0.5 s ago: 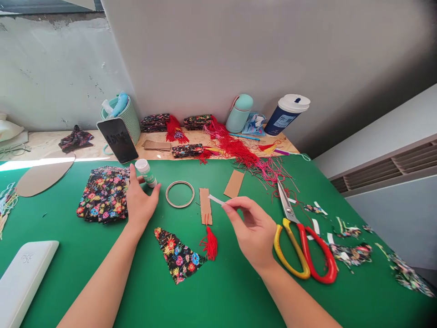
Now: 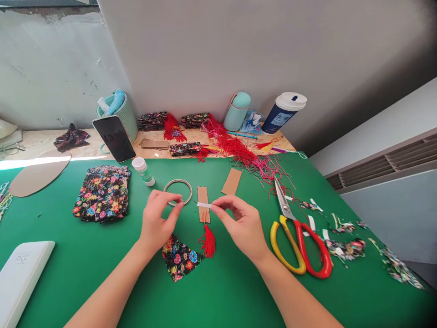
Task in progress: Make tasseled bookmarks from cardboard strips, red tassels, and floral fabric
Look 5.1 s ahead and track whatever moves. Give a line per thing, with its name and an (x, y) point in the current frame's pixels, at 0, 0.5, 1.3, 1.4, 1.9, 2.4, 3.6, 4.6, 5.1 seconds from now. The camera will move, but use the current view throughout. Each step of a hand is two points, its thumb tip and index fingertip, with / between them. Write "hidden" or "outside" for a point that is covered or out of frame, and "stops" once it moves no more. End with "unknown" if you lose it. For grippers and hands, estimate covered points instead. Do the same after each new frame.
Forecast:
short white tape strip: (206, 205) (199, 213) (202, 208) (203, 207) (200, 211) (203, 209) (204, 221) stops
left hand: (179, 203)/(182, 200) (191, 209)/(191, 211) (167, 196)/(173, 188) (175, 201)/(182, 190) (193, 209)/(194, 210) (194, 209)/(196, 215) (196, 218)/(198, 225) stops
right hand: (213, 206)/(214, 207) (207, 211)/(207, 215) (209, 208)/(209, 212) (211, 208)/(210, 210) (208, 210)/(207, 212) (211, 207)/(209, 211) (213, 218)/(214, 225) stops

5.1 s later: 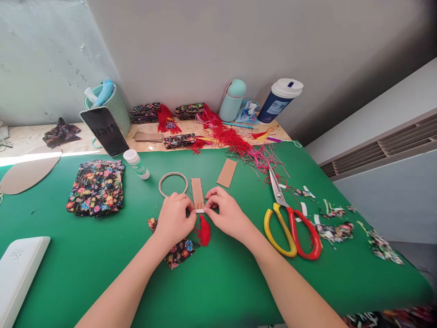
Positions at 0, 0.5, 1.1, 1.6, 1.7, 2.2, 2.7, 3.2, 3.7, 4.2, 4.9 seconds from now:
left hand: (192, 209)/(192, 215) (192, 208)/(193, 214) (194, 207)/(190, 214) (190, 203)/(184, 208) (185, 201)/(184, 203) (177, 213)/(193, 203) (176, 217)/(196, 202) (178, 220)/(195, 203) (185, 226)/(200, 209) stops
right hand: (208, 208)/(206, 213) (208, 208)/(209, 213) (207, 208)/(207, 213) (205, 208)/(206, 212) (204, 208)/(206, 212) (201, 206)/(207, 210) (201, 205)/(197, 194) stops

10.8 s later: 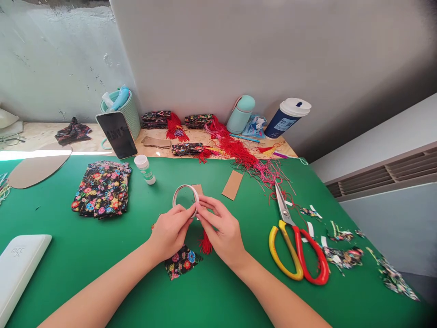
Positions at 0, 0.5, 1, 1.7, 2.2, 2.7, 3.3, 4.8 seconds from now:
thin roll of tape: (186, 200) (188, 201) (187, 198) (175, 190) stops
short white tape strip: hidden hidden (190, 215) (212, 200) (213, 191) (204, 212) stops
left hand: (189, 218)/(200, 206) (188, 216)/(196, 215) (184, 208)/(191, 212) (179, 204)/(186, 199) (185, 230)/(204, 211) (181, 229)/(199, 212) (182, 230)/(202, 210) (183, 231)/(204, 210)
right hand: (201, 214)/(190, 205) (207, 210)/(202, 213) (201, 225)/(190, 224) (222, 206)/(224, 199) (215, 199)/(219, 197) (210, 209)/(210, 213) stops

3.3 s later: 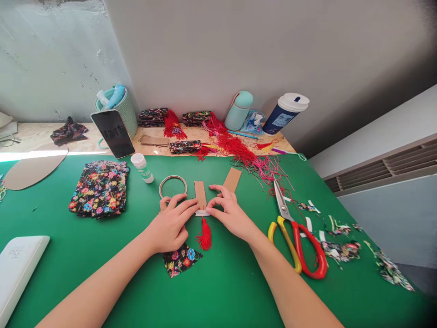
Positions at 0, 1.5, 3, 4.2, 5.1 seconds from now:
right hand: (208, 208)/(208, 213) (207, 208)/(208, 213) (207, 208)/(208, 192) stops

